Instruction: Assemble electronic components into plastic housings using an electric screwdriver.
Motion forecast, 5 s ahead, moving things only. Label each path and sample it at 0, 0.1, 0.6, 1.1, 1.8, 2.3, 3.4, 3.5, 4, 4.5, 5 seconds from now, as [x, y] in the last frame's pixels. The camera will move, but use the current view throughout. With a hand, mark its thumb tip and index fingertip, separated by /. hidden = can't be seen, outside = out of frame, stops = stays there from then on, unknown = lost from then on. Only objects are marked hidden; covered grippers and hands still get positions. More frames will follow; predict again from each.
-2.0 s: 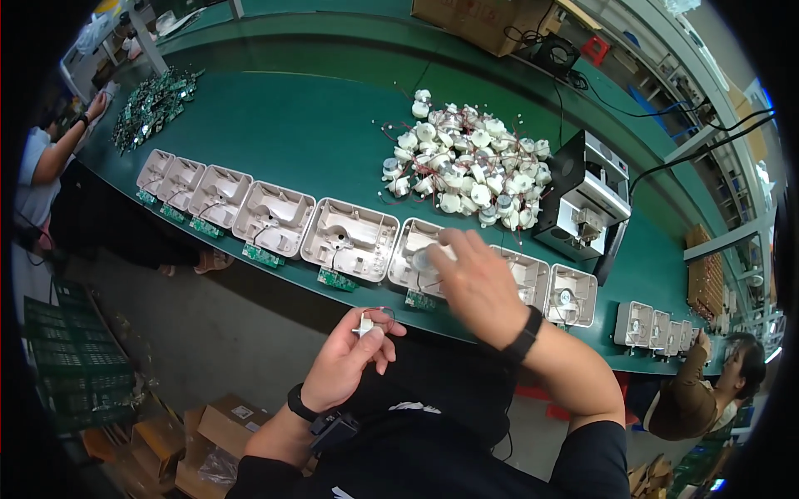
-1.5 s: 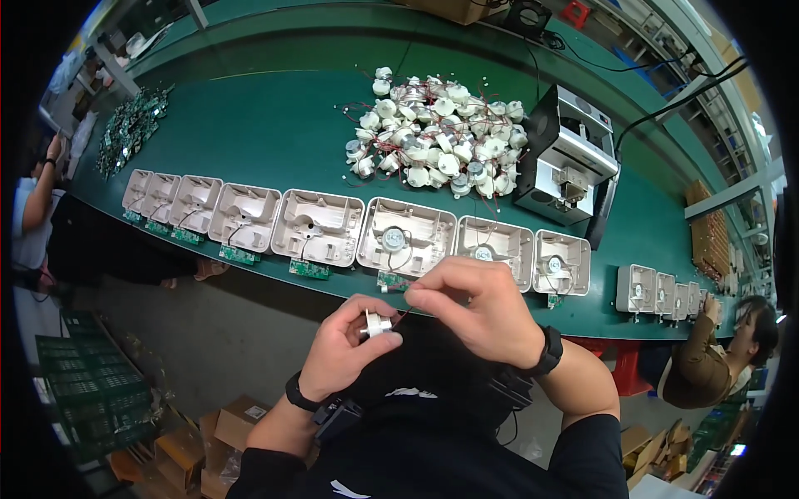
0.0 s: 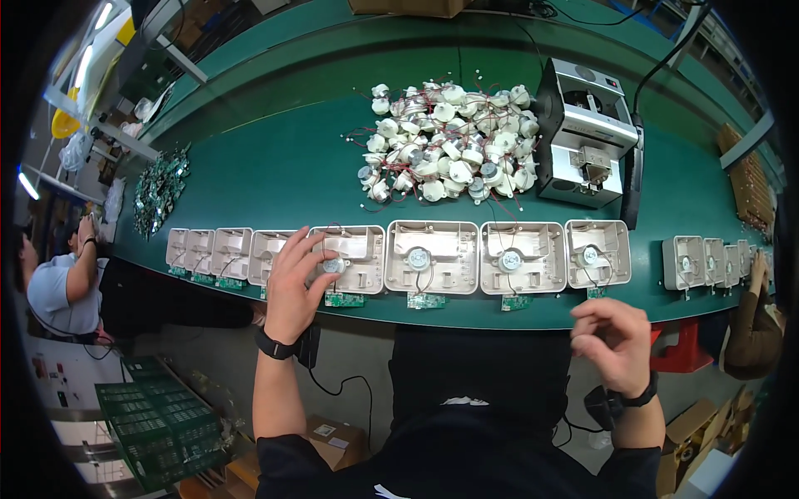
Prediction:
black electric screwdriver: [633, 172] [633, 172] [633, 172] [636, 171] [711, 229] [719, 164] [725, 246] [723, 244] [704, 217] [680, 118] [724, 223]
small white motor with wires: [333, 264] [331, 264] [331, 259] [334, 252] [363, 253] [358, 254] [349, 254] [349, 255] [349, 254] [382, 262] [381, 254]
white plastic housing: [347, 259] [347, 259] [347, 259] [347, 259] [347, 259] [369, 249] [360, 250] [359, 251] [360, 248] [394, 257] [393, 250]
left hand: [330, 273]/[326, 251] [331, 274]/[328, 253] [331, 274]/[329, 247] [330, 270]/[330, 242] [361, 268]/[360, 239] [352, 253]/[332, 233] [342, 251]/[329, 236] [342, 252]/[329, 237] [342, 250]/[325, 234] [377, 258]/[362, 224] [377, 250]/[362, 221]
right hand: [575, 341]/[573, 312] [600, 331]/[600, 305] [626, 264]/[641, 243] [632, 169]/[643, 167] [690, 205]/[696, 205] [702, 125]/[698, 122] [705, 222]/[708, 215] [702, 220]/[705, 213] [679, 195]/[682, 195] [659, 85]/[655, 91] [707, 195]/[708, 187]

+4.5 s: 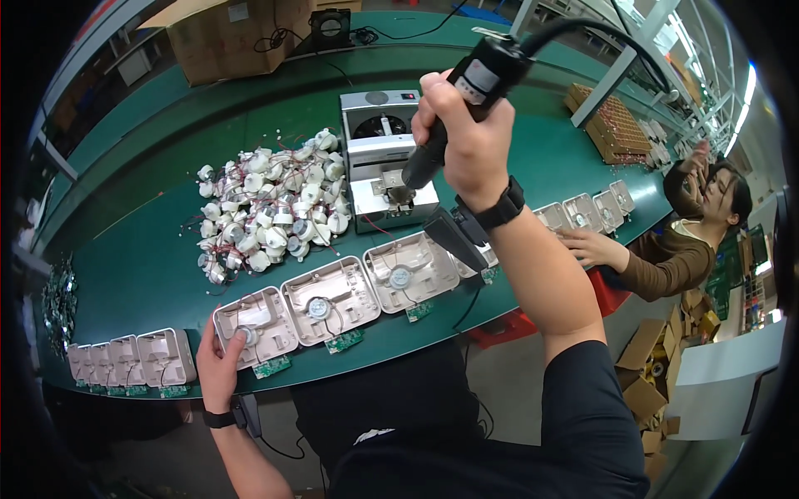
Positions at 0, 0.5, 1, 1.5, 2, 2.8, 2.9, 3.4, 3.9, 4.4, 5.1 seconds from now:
black electric screwdriver: [459, 107] [542, 195] [527, 195] [546, 147] [447, 131] [568, 224] [565, 225] [561, 180] [438, 128] [565, 243] [528, 177]
small white motor with wires: [317, 308] [317, 308] [317, 308] [365, 296] [384, 294] [382, 295] [382, 295] [400, 285] [393, 292] stops
small white motor with wires: [246, 336] [243, 328] [242, 328] [283, 319] [305, 316] [296, 317] [296, 315] [318, 301] [329, 301] [324, 299] [337, 293]
white plastic housing: [255, 327] [256, 319] [264, 315] [299, 315] [303, 317] [304, 317] [305, 315] [309, 307] [315, 306] [321, 303] [331, 299]
white plastic housing: [330, 299] [330, 299] [330, 299] [378, 290] [388, 292] [392, 294] [392, 294] [393, 293] [386, 296] [404, 295] [404, 295]
white plastic housing: [411, 271] [411, 271] [411, 271] [453, 263] [451, 271] [474, 270] [474, 270] [472, 266] [449, 261] [461, 274] [461, 274]
white plastic housing: [474, 256] [474, 256] [474, 256] [496, 225] [525, 230] hidden hidden hidden [544, 239] [551, 248] [561, 262]
left hand: [239, 334]/[219, 306] [237, 327]/[219, 302] [236, 327]/[219, 303] [277, 318]/[256, 293] [304, 316]/[281, 287] [291, 315]/[279, 285] [292, 314]/[279, 284] [313, 302]/[297, 272] [326, 302]/[302, 272] [322, 298]/[301, 269] [336, 294]/[315, 265]
right hand: [429, 83]/[431, 90] [523, 170]/[524, 160] [502, 179]/[507, 179] [510, 112]/[509, 117] [419, 104]/[422, 109] [528, 199]/[538, 192] [521, 200]/[531, 195] [505, 136]/[509, 129] [408, 103]/[415, 112] [555, 199]/[558, 190] [488, 129]/[494, 120]

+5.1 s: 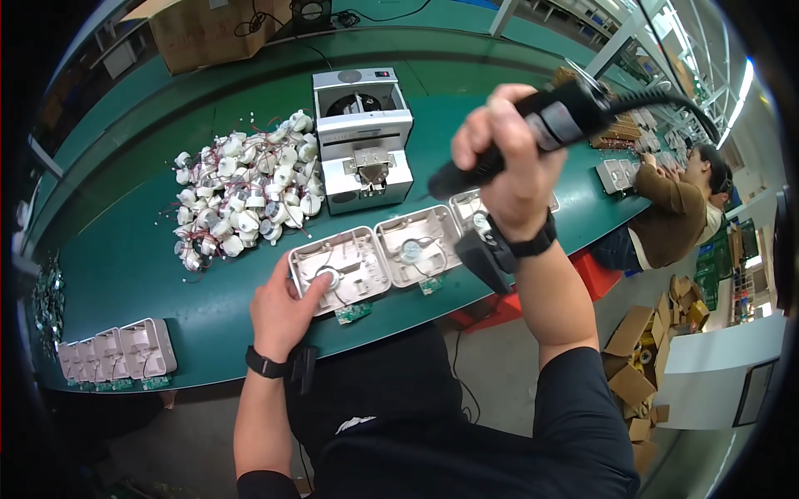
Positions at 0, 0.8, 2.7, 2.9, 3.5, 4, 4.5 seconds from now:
black electric screwdriver: [524, 135] [520, 209] [502, 160] [504, 190] [473, 196] [429, 99] [462, 200]
small white motor with wires: [326, 278] [337, 270] [345, 265] [347, 264] [345, 264] [371, 254] [372, 254]
white plastic housing: [340, 269] [349, 264] [354, 259] [356, 258] [356, 258] [378, 251] [377, 250]
white plastic housing: [419, 245] [419, 245] [419, 245] [419, 245] [419, 245] [443, 242] [444, 236]
white plastic housing: [473, 212] [473, 212] hidden hidden hidden [510, 212] [487, 221]
white plastic housing: [549, 202] [549, 202] [549, 202] [549, 202] [549, 202] [540, 198] [519, 199]
left hand: [326, 278]/[300, 254] [338, 272]/[309, 249] [348, 267]/[310, 243] [351, 266]/[312, 240] [349, 266]/[312, 241] [374, 256]/[335, 232] [377, 256]/[340, 231]
right hand: [484, 108]/[486, 103] [493, 188]/[498, 175] [458, 136]/[455, 137] [469, 171]/[470, 164] [440, 185]/[448, 178] [393, 77]/[397, 76] [421, 190]/[429, 177]

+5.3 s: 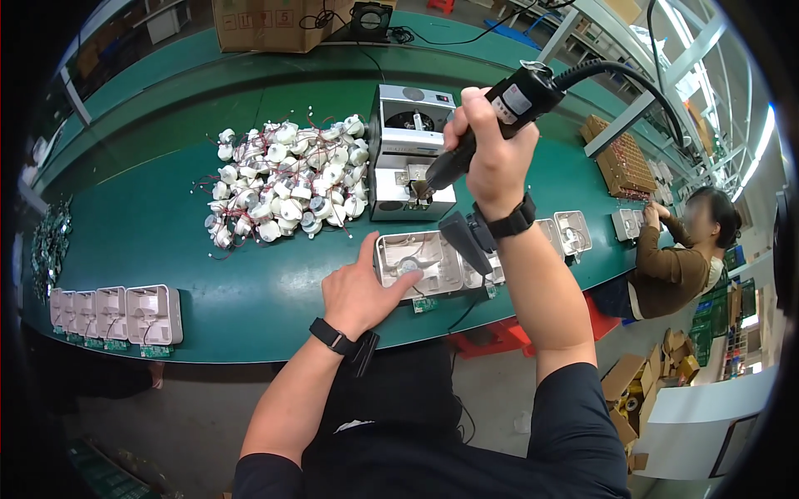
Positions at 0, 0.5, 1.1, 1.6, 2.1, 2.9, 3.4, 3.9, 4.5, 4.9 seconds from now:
black electric screwdriver: [492, 125] [396, 231] [405, 243] [412, 235] [473, 218] [520, 269] [556, 318] [570, 291] [461, 181] [431, 173]
left hand: [412, 275]/[374, 238] [415, 278]/[376, 240] [415, 277]/[376, 241] [416, 277]/[378, 245] [402, 314]/[357, 257] [391, 313]/[397, 302] [385, 311]/[398, 310] [392, 322]/[408, 328] [408, 302]/[376, 227] [414, 304]/[385, 230]
right hand: [480, 97]/[481, 98] [435, 214]/[443, 199] [408, 219]/[422, 203] [405, 226]/[420, 210] [438, 244]/[449, 221] [536, 279]/[528, 244] [591, 358]/[570, 292] [629, 327]/[584, 270] [459, 238]/[470, 210] [434, 230]/[450, 209]

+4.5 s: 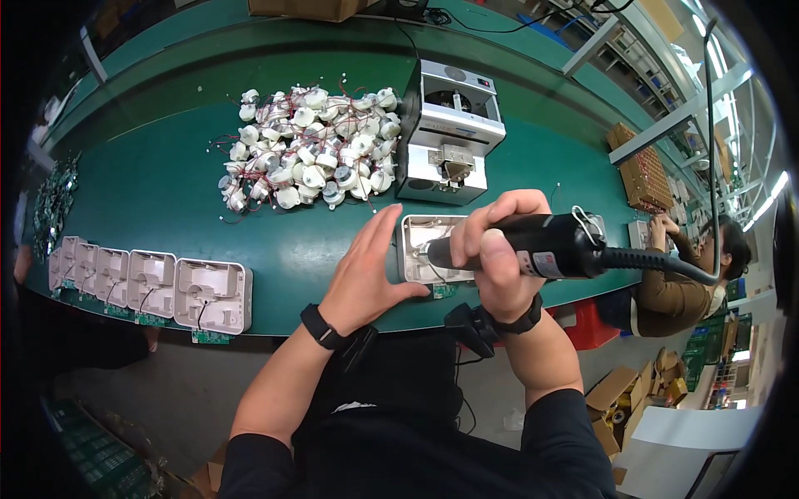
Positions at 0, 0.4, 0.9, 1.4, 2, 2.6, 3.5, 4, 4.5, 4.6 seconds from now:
black electric screwdriver: [522, 247] [506, 230] [501, 219] [560, 71] [474, 89] [510, 150] stops
small white motor with wires: [505, 248] [505, 248] [505, 248] [505, 248] [510, 249] [516, 250] [591, 229] hidden hidden hidden
small white motor with wires: [429, 249] [429, 249] [429, 249] [429, 249] [428, 247] [425, 250] [540, 220] [521, 222] stops
white plastic housing: [431, 247] [427, 241] [434, 241] [442, 245] [441, 243] [438, 247] [544, 218] [526, 223] stops
white plastic housing: [513, 246] [513, 246] [513, 246] [513, 246] [521, 243] [528, 248] [595, 229] [591, 254] stops
white plastic housing: [563, 243] [563, 243] [563, 243] [563, 243] [571, 239] [579, 242] [614, 233] [658, 298] stops
white plastic housing: [595, 228] [595, 228] [595, 228] [616, 231] [642, 234] [608, 235] [626, 231] [685, 268] stops
white plastic housing: [212, 296] [212, 296] [212, 296] [212, 296] [212, 296] [212, 296] [212, 296] [212, 296] [236, 288] [259, 290]
white plastic housing: [151, 283] [151, 283] [151, 283] [151, 283] [151, 283] [151, 283] [151, 283] [151, 283] [166, 282] [181, 279]
left hand: [419, 283]/[397, 205] [425, 286]/[405, 208] [425, 278]/[406, 204] [414, 266]/[388, 206] [408, 267]/[395, 206] [402, 280]/[387, 236] [525, 256]/[516, 219] [142, 261]/[129, 242] [103, 280]/[98, 285] [111, 276]/[107, 281]
right hand: [484, 239]/[498, 209] [458, 223]/[477, 202] [455, 213]/[471, 194] [553, 38]/[556, 57] [474, 89]/[473, 94] [561, 244]/[580, 236] [606, 240]/[610, 243] [473, 293]/[475, 280] [301, 352]/[293, 313] [305, 349]/[300, 307]

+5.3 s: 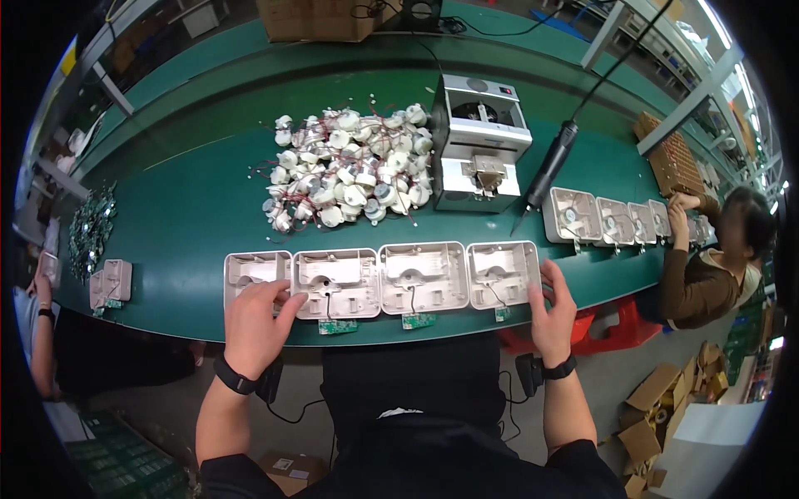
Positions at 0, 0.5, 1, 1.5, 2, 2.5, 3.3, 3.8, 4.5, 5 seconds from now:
small white motor with wires: hidden hidden hidden hidden [452, 304] [505, 322] [451, 316] [462, 334] [523, 317] [512, 271]
small white motor with wires: hidden [273, 204] [221, 154] [255, 159] [431, 341] [437, 370] [418, 345] [430, 358] [475, 352] [453, 372]
left hand: [295, 297]/[281, 284] [280, 218]/[263, 190] [218, 143]/[228, 142] [286, 159]/[282, 150] [441, 289]/[466, 309] [453, 322]/[478, 324] [458, 338]/[450, 309] [471, 344]/[469, 329] [483, 358]/[486, 341] [467, 373]/[471, 360]
right hand: [536, 284]/[547, 262] [556, 279]/[554, 270] [550, 281]/[547, 275] [552, 280]/[548, 275] [477, 334]/[495, 294] [504, 336]/[492, 303] [493, 350]/[494, 320] [480, 370]/[493, 330] [519, 332]/[530, 306] [517, 285]/[519, 265]

